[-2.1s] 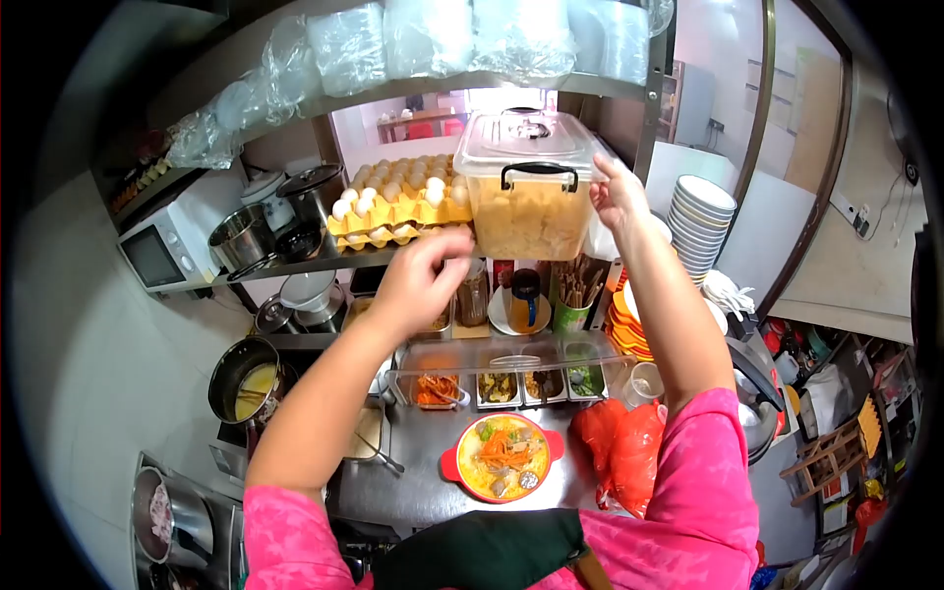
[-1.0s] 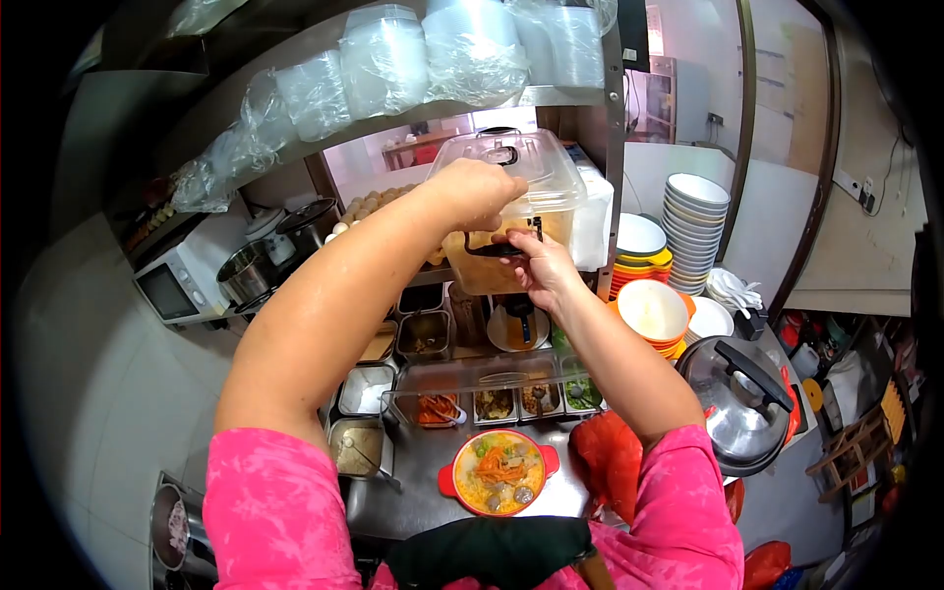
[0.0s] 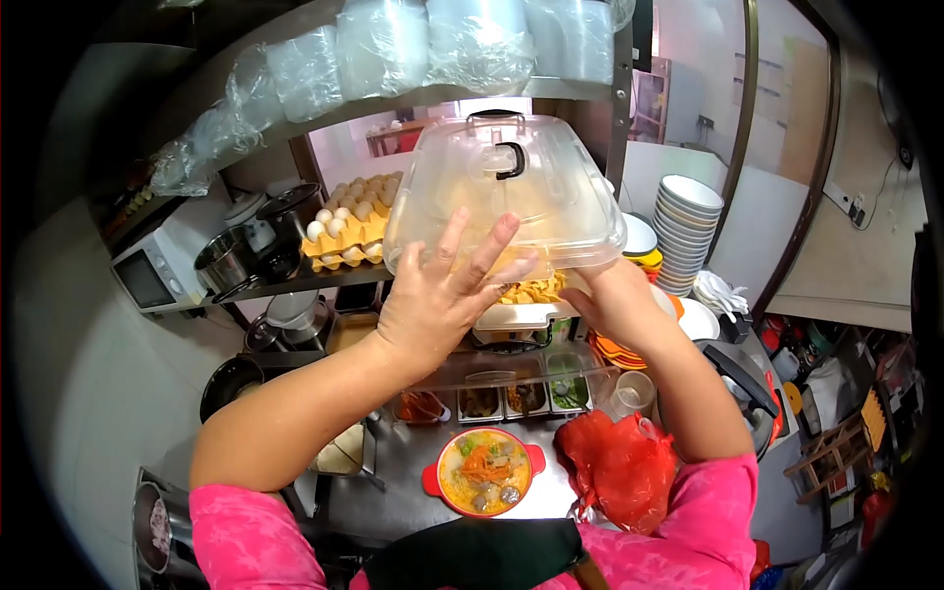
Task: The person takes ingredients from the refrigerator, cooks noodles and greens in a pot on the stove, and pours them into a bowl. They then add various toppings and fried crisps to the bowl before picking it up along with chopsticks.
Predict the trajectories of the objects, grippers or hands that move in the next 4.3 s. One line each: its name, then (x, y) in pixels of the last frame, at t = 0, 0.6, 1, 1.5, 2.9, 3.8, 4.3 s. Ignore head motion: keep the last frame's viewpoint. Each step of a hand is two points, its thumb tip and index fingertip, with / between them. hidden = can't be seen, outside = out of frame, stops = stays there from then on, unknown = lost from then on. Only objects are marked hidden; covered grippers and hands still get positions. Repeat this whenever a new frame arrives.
right hand: (568, 290)/(562, 254) (479, 260)/(462, 221) (478, 260)/(461, 216) (479, 257)/(462, 212) (501, 265)/(481, 242) (522, 247)/(510, 227) (519, 276)/(506, 256)

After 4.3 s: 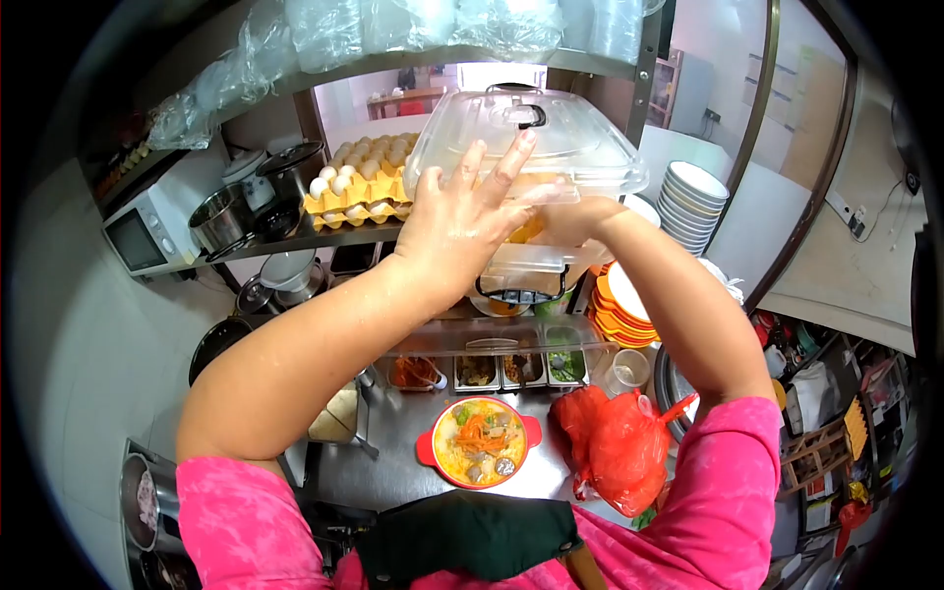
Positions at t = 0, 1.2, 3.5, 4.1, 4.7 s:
clear plastic box of fried crisps: (531, 261) (531, 261) (508, 213) (524, 176) (529, 175)
clear plastic lid with black handle: (525, 142) (520, 141) hidden (527, 108) (530, 106)
white paper tissue: hidden hidden hidden (593, 213) (593, 183)
left hand: (484, 214)/(561, 190) (491, 228)/(553, 197) (532, 141)/(523, 119) (507, 143)/(516, 109) (521, 157)/(522, 117)
right hand: (536, 241)/(523, 221) (520, 234)/(514, 229) (522, 373)/(524, 374) (596, 226)/(592, 215) (587, 198)/(599, 194)

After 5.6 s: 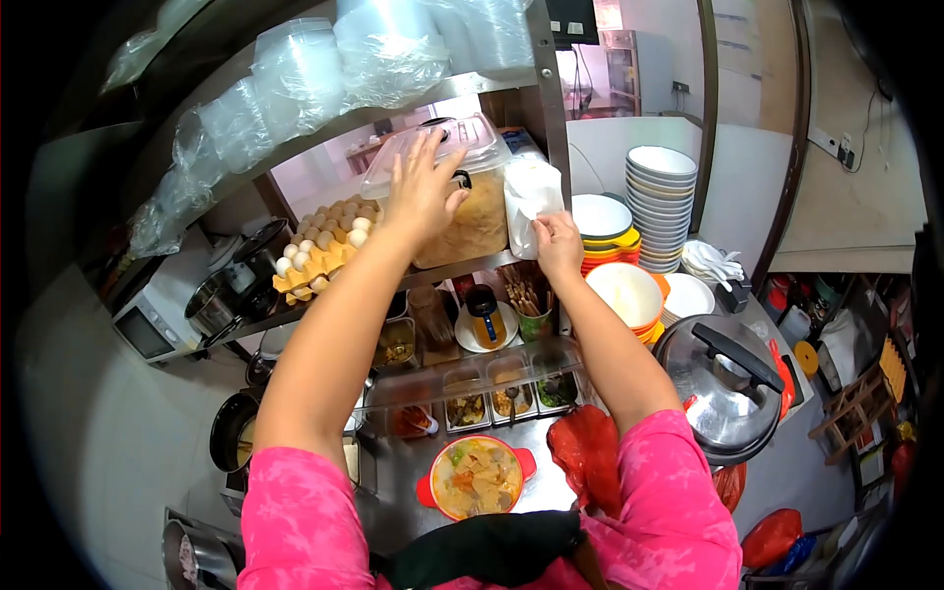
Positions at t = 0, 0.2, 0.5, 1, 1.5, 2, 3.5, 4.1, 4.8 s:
white paper tissue: (534, 218) (542, 266) (570, 321) (673, 518) hidden (800, 577) hidden hidden (856, 288)
white long-handled soup spoon: hidden hidden hidden hidden hidden hidden (729, 265) (722, 255) (713, 244)
left hand: (458, 179)/(455, 147) (499, 247)/(496, 245) (528, 336)/(578, 328) (662, 526)/(679, 504) outside (811, 564)/(817, 558) (881, 318)/(879, 309) unknown
right hand: (537, 224)/(539, 223) (555, 259)/(557, 260) (555, 369)/(565, 355) (626, 564)/(657, 523) unknown

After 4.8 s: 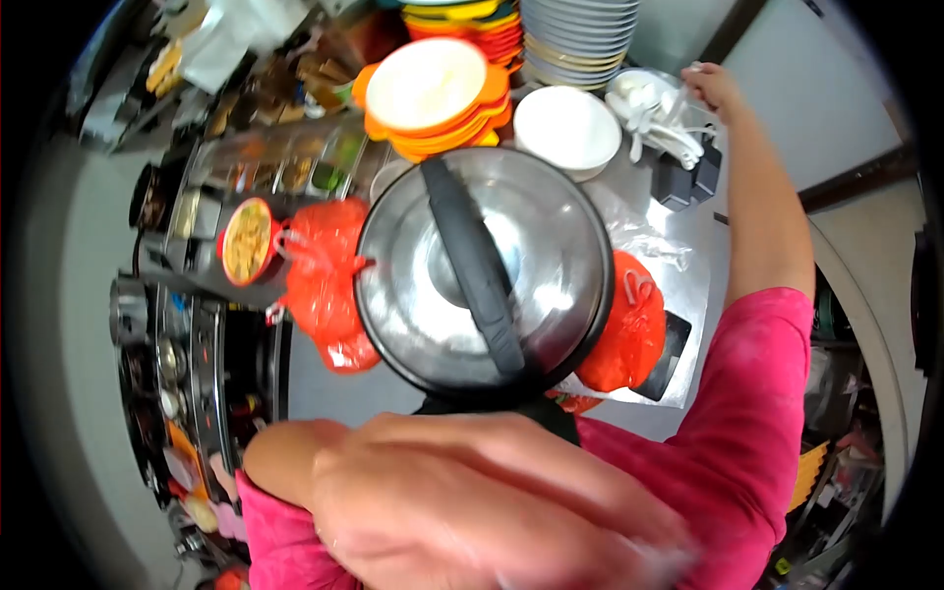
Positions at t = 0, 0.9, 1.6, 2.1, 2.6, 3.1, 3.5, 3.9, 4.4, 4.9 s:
white paper tissue: (649, 563) hidden hidden hidden hidden (133, 432) (310, 504) outside hidden hidden
white long-handled soup spoon: (671, 91) (710, 137) (187, 317) (208, 264) (226, 266) (229, 276) stops
left hand: (551, 565)/(582, 556) outside (157, 578)/(155, 581) (133, 514)/(132, 521) (64, 401)/(60, 399) (122, 410)/(123, 417) (271, 496)/(276, 503) (307, 484)/(318, 490) (264, 164)/(265, 160) (316, 70)/(316, 68)
right hand: (684, 73)/(686, 76) (767, 198)/(755, 195) (206, 368)/(206, 346) (220, 300)/(217, 290) (228, 294)/(226, 282) (228, 370)/(237, 357) (318, 510)/(324, 498) outside (405, 500)/(404, 498) (388, 441)/(388, 436)

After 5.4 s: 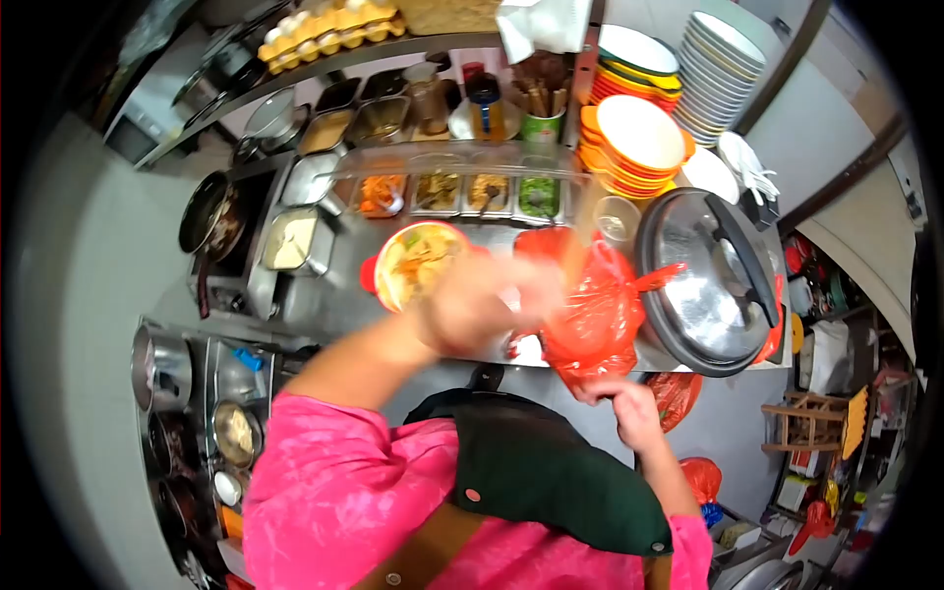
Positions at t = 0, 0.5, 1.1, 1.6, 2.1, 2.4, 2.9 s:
red two-handled bowl of noodles: (420, 268) (420, 268) (427, 276) (457, 347) (647, 500) (741, 503) (824, 457)
handful of fried crisps: (428, 267) (428, 267) (435, 277) (468, 348) (653, 500) (743, 504) (824, 460)
white long-handled soup spoon: (400, 312) (400, 312) (395, 298) (410, 402) (582, 535) (698, 526) (804, 468)
pair of wooden chopsticks: (580, 236) (514, 238) (515, 243) (599, 335) (738, 514) (782, 536) (844, 495)
left hand: (539, 296)/(549, 293) (369, 291)/(366, 282) (371, 251)/(383, 263) (381, 281)/(398, 301) (623, 427)/(620, 439) (754, 434)/(739, 451) (834, 402)/(823, 415)
right hand: (620, 387)/(591, 387) (505, 285)/(507, 274) (494, 285)/(490, 291) (546, 380)/(540, 376) (687, 533)/(682, 525) (748, 541)/(745, 534) (824, 496)/(822, 491)

